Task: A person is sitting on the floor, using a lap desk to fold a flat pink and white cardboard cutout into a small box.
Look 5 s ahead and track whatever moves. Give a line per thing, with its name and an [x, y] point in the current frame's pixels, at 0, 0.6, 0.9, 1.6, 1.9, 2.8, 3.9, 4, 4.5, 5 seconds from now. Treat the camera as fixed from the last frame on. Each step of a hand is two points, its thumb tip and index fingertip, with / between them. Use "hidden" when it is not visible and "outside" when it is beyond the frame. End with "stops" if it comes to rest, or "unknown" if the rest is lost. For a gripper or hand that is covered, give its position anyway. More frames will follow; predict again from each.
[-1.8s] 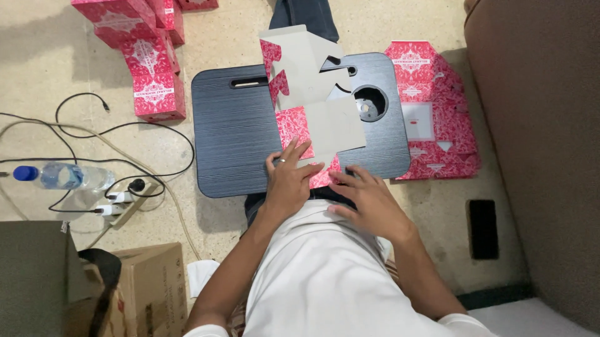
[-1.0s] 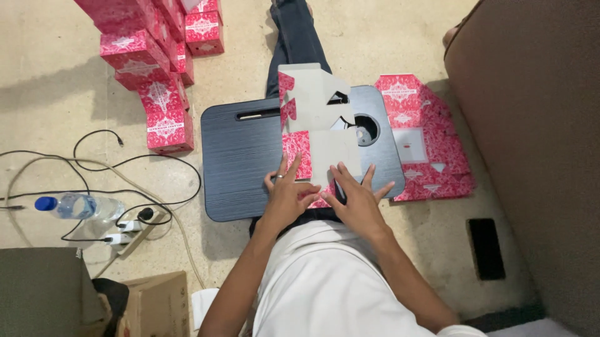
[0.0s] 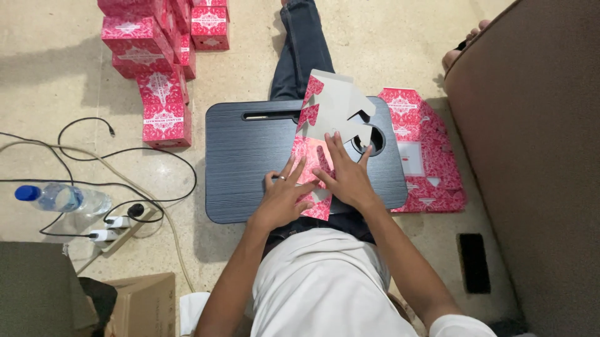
pink and white cardboard box: [326, 142] [329, 144] [330, 148] [321, 159] [321, 161] [316, 165] [318, 168] [330, 157] [353, 145] [349, 150]
left hand: [312, 207]/[315, 190] [335, 185]/[335, 165] [339, 180]/[327, 148] [320, 173]/[314, 166] [327, 173]/[328, 154] [331, 184]/[325, 173] [254, 208]/[239, 206] [261, 204]/[247, 208] [300, 186]/[290, 175] [307, 199]/[286, 178]
right hand: [310, 169]/[325, 134] [296, 206]/[299, 178] [325, 240]/[320, 209] [315, 211]/[315, 178] [332, 203]/[333, 168] [348, 187]/[363, 168] [386, 172]/[387, 168] [401, 150]/[404, 145] [306, 191]/[308, 198] [311, 186]/[308, 209]

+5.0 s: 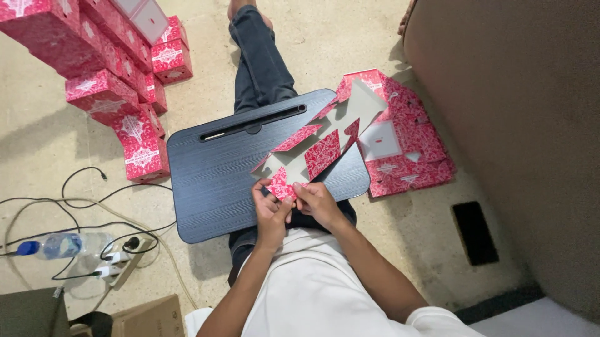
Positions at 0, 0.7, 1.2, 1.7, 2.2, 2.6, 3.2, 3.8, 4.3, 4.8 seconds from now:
pink and white cardboard box: [323, 140] [327, 154] [306, 157] [301, 159] [290, 176] [282, 178] [280, 173] [266, 172] [272, 176] [261, 174]
left hand: [291, 197]/[268, 181] [270, 199]/[247, 178] [286, 187]/[298, 198] [268, 187]/[280, 196] [290, 193]/[297, 208] [300, 195]/[304, 199] [293, 192]/[292, 197] [289, 190]/[288, 204] [300, 193]/[304, 206] [283, 186]/[291, 198]
right hand: [294, 183]/[297, 207] [305, 173]/[303, 189] [306, 178]/[305, 198] [314, 172]/[312, 193] [307, 182]/[307, 203] [305, 189]/[316, 208] [302, 184]/[315, 199] [300, 198]/[302, 196] [302, 184]/[308, 193] [329, 169]/[327, 187]

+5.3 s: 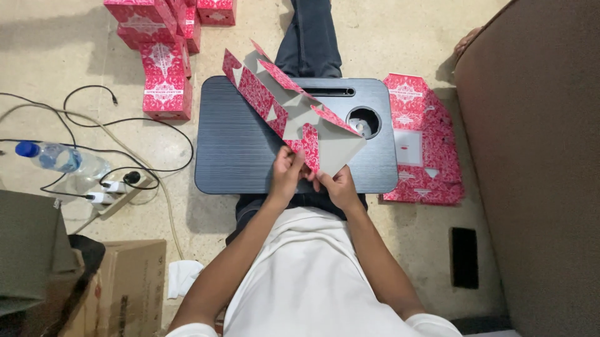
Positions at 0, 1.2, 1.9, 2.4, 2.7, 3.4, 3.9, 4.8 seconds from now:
pink and white cardboard box: [292, 112] [306, 105] [308, 112] [303, 116] [310, 121] [300, 115] [300, 116] [324, 129]
left hand: [303, 150]/[301, 150] [310, 173]/[303, 148] [316, 172]/[310, 167] [322, 180]/[316, 174] [326, 184]/[320, 178] [317, 178]/[313, 169] [315, 177]/[311, 164] [313, 177]/[314, 176]
right hand: [314, 171]/[313, 184] [334, 163]/[342, 140] [324, 168]/[346, 157] [347, 161]/[350, 160] [369, 158]/[365, 145] [334, 169]/[342, 152] [335, 166]/[343, 148] [402, 135]/[410, 120]

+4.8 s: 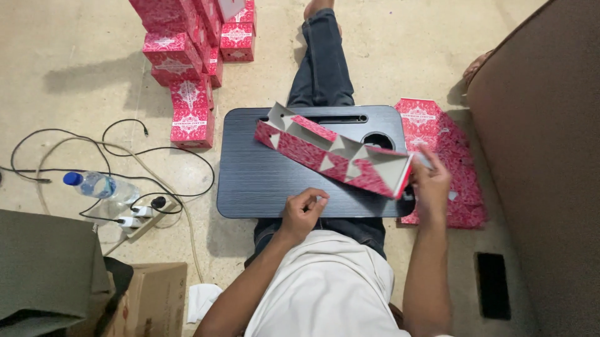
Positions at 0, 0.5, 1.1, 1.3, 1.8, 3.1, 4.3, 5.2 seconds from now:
pink and white cardboard box: [336, 154] [348, 151] [350, 160] [355, 164] [359, 173] [355, 170] [369, 183] [358, 182]
left hand: [325, 201]/[327, 199] [309, 187]/[298, 164] [313, 186]/[297, 162] [325, 190]/[319, 187] [322, 184]/[316, 187] [323, 195]/[319, 189] [289, 185]/[287, 170] [320, 215]/[327, 188]
right hand: [413, 159]/[420, 144] [380, 173]/[382, 161] [372, 181]/[369, 174] [378, 180]/[397, 173] [379, 191]/[394, 185] [348, 193]/[343, 190] [365, 196]/[371, 192] [342, 215]/[343, 204]

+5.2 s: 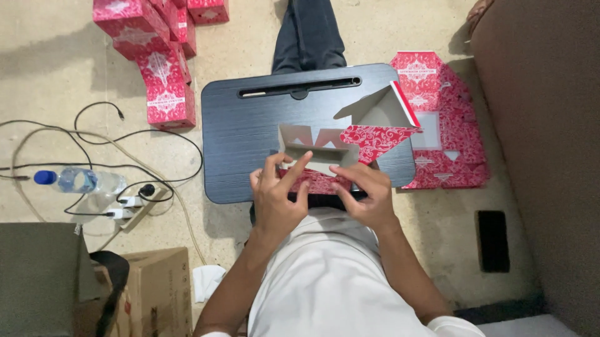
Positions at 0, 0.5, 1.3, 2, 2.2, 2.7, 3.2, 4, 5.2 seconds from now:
pink and white cardboard box: [345, 145] [299, 148] [300, 135] [297, 137] [285, 147] [280, 172] [276, 196] [291, 218] [334, 150]
left hand: [308, 184]/[312, 155] [336, 221]/[332, 182] [330, 209]/[331, 173] [313, 161]/[321, 147] [303, 170]/[310, 160] [305, 190]/[315, 183] [309, 207]/[320, 195] [304, 205]/[319, 181] [344, 219]/[343, 187]
right hand: [330, 182]/[331, 170] [335, 145]/[325, 143] [345, 125]/[345, 110] [320, 177]/[320, 177] [332, 179]/[334, 180] [336, 185]/[340, 182] [319, 207]/[325, 197] [330, 216]/[325, 194] [347, 203]/[347, 201]

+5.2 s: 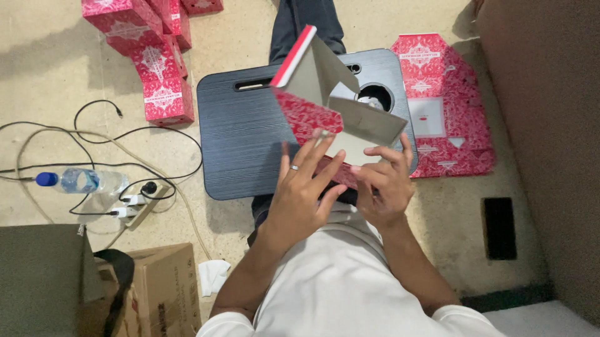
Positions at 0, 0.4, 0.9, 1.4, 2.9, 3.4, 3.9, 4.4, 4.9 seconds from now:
pink and white cardboard box: [336, 117] [334, 119] [329, 137] [315, 148] [316, 152] [316, 152] [315, 151] [315, 150] [318, 143]
left hand: [348, 187]/[346, 154] [325, 171]/[321, 151] [320, 142]/[281, 93] [284, 131]/[288, 109] [281, 140]/[285, 130] [282, 140]/[285, 131] [282, 141]/[285, 131] [282, 142]/[285, 133] [291, 159]/[293, 147]
right hand: [351, 171]/[351, 169] [326, 180]/[323, 170] [343, 118]/[358, 76] [349, 124]/[347, 104] [358, 128]/[347, 110] [354, 129]/[347, 111] [356, 126]/[347, 109] [355, 133]/[346, 117] [343, 163]/[341, 147]

